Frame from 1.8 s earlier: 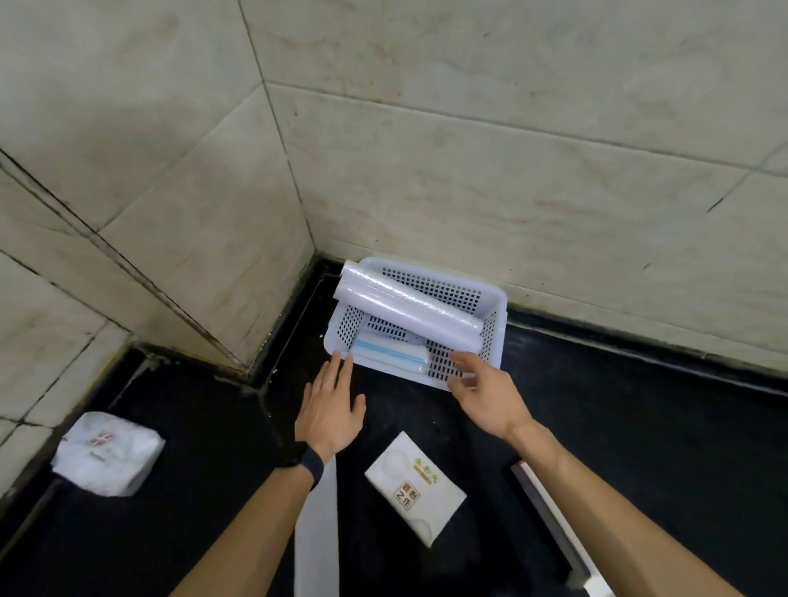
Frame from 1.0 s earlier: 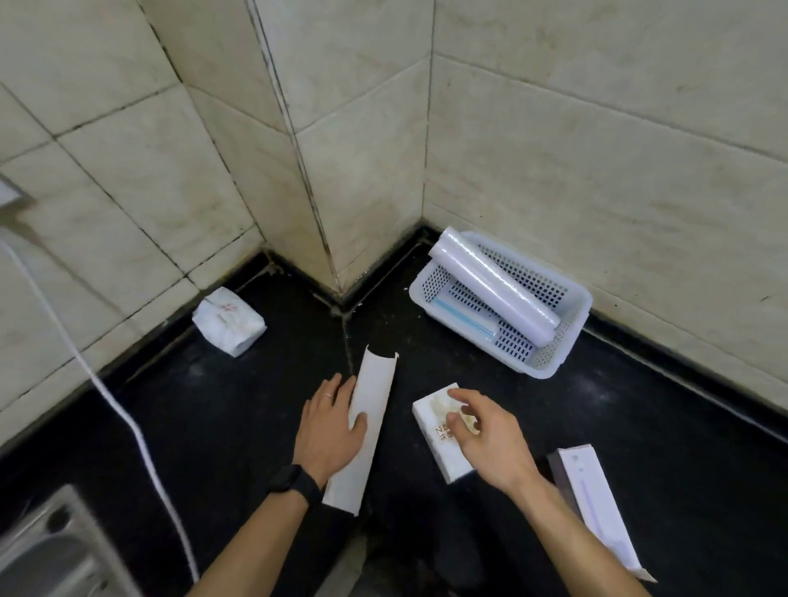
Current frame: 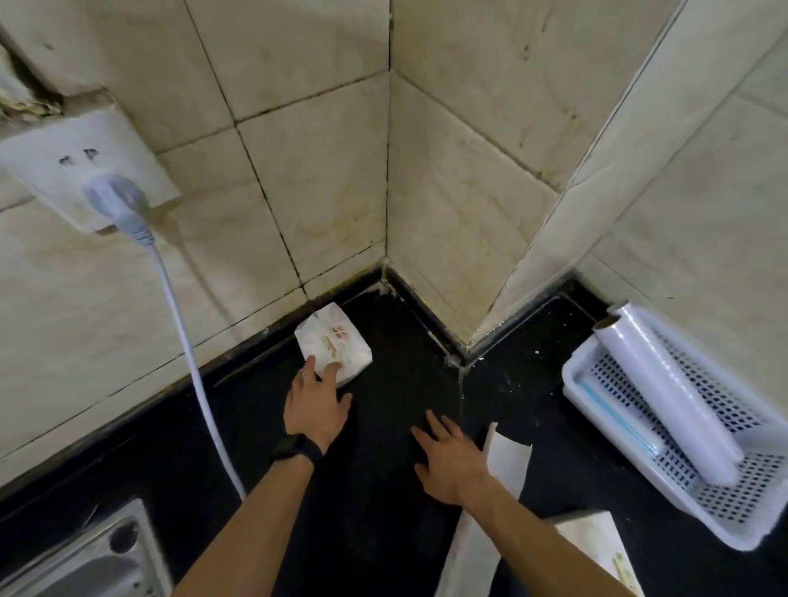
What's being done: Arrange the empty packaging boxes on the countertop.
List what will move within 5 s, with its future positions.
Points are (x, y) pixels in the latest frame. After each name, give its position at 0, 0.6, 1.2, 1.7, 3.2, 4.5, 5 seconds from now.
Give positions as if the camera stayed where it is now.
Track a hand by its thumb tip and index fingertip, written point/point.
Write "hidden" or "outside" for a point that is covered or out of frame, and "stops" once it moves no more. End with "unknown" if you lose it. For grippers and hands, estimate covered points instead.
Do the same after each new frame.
crumpled soft white tissue pack: (334, 341) (423, 369) (678, 538) (612, 508) (304, 359) (388, 286) (393, 293)
rectangular white tissue pack: (601, 551) (601, 551) (601, 551) (601, 551) (384, 320) (408, 327) (408, 327)
left hand: (349, 396)/(335, 367) (418, 401)/(414, 394) (669, 576)/(665, 560) (608, 552)/(600, 538) (312, 412)/(311, 389) (404, 324)/(394, 321) (523, 397)/(525, 373)
right hand: (417, 462)/(414, 419) (585, 521)/(594, 482) outside outside (370, 331)/(394, 299) (435, 443)/(444, 395) (647, 455)/(645, 446)

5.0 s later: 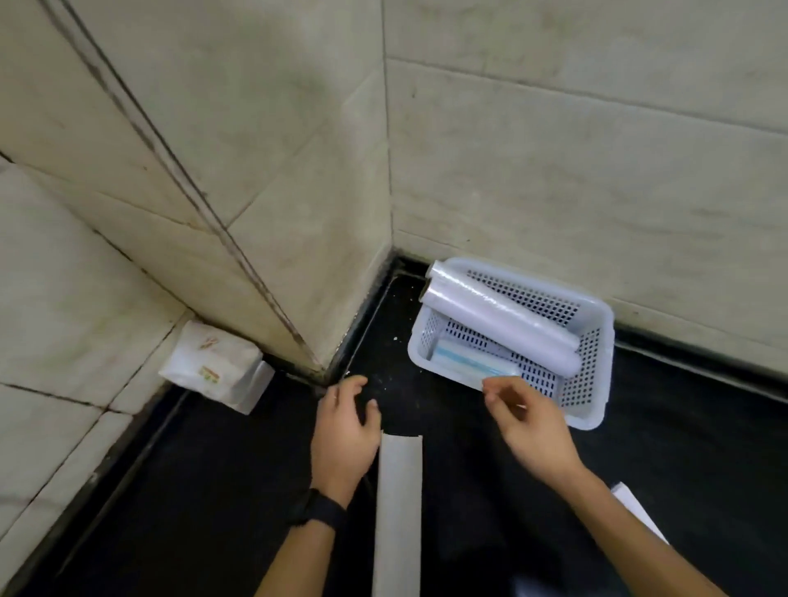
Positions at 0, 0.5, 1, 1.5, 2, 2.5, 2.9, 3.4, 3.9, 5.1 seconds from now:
thin shiny plastic wrap roll: (505, 305) (505, 305) (505, 305) (505, 305) (505, 305) (505, 305) (505, 305) (505, 305) (505, 305) (502, 269)
blue-striped zip bag bundle: (474, 363) (479, 367) (480, 369) (479, 370) (503, 366) (581, 381) (568, 374) (471, 372) hidden hidden
clear zip bag bundle with thin blue lines: hidden hidden hidden hidden hidden (490, 371) (491, 368) (470, 340) (501, 366) (474, 361)
left hand: (372, 402)/(366, 378) (457, 352)/(462, 332) (453, 360)/(460, 345) (456, 359)/(469, 351) (487, 362)/(484, 352) (476, 363)/(480, 340) (471, 361)/(474, 354) (452, 321)/(451, 327) (478, 355)/(487, 347) (442, 275)/(420, 262)
right hand: (486, 398)/(480, 392) (510, 374)/(504, 353) (513, 377)/(507, 359) (500, 383)/(499, 365) (534, 374)/(526, 359) (618, 385)/(612, 366) (608, 374)/(601, 356) (502, 366)/(497, 366) (537, 372)/(530, 375) (541, 298)/(535, 282)

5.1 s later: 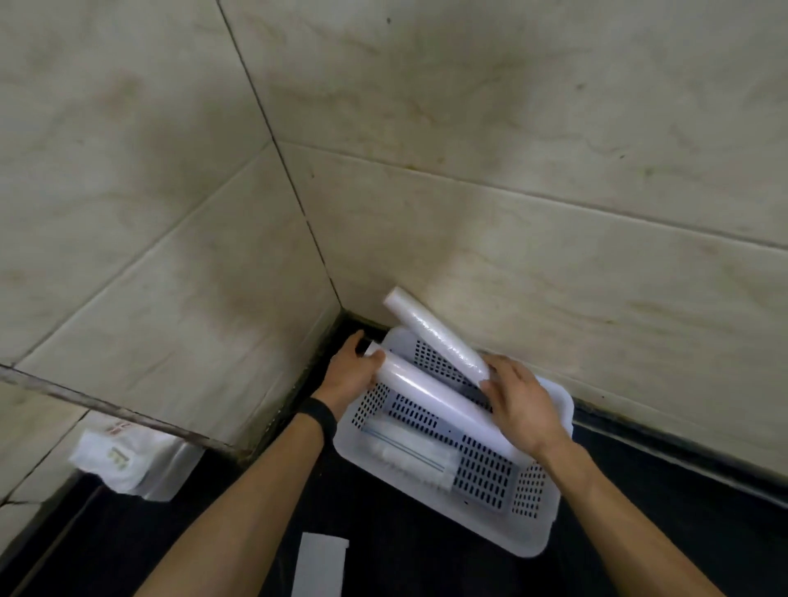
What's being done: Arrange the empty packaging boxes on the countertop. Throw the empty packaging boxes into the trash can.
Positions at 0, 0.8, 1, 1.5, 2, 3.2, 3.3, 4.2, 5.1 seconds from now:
long printed cling film carton: (320, 567) (320, 567) (320, 567) (320, 567) outside outside outside outside outside
thick plastic wrap roll: (448, 404) (456, 368) (453, 366) (457, 377) stops
thin shiny plastic wrap roll: (446, 343) (430, 384) (434, 386) (445, 403) stops
left hand: (379, 350)/(361, 331) (388, 355)/(391, 326) (388, 354)/(383, 322) (340, 489)/(299, 451) outside outside outside outside unknown
right hand: (488, 380)/(484, 359) (489, 448)/(470, 396) (508, 443)/(509, 395) (550, 581)/(584, 531) outside outside outside outside unknown

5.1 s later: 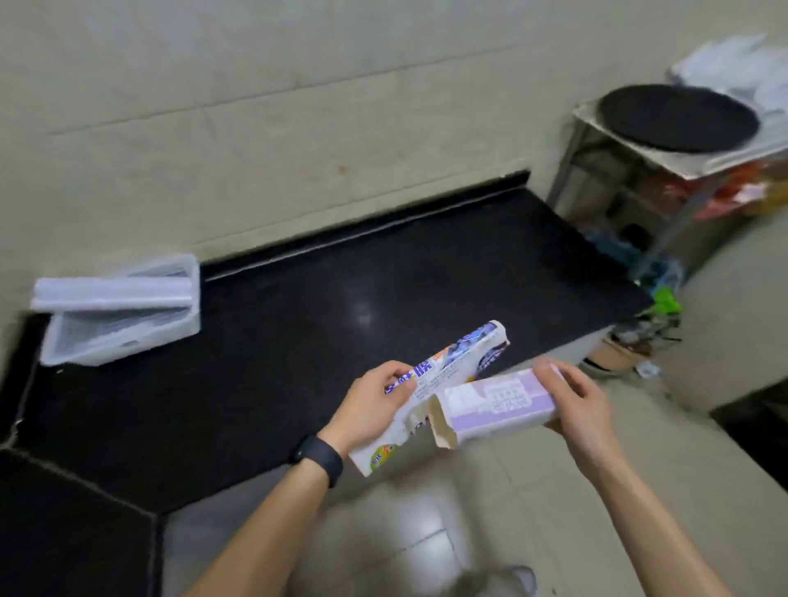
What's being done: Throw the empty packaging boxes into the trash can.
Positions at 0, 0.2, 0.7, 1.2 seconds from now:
long printed cling film carton: (428, 394) (591, 372) outside outside
purple and white cardboard box: (495, 406) (710, 412) outside outside
left hand: (414, 380)/(419, 377) (568, 350)/(576, 352) outside outside
right hand: (539, 366)/(538, 361) (776, 416)/(756, 420) outside outside

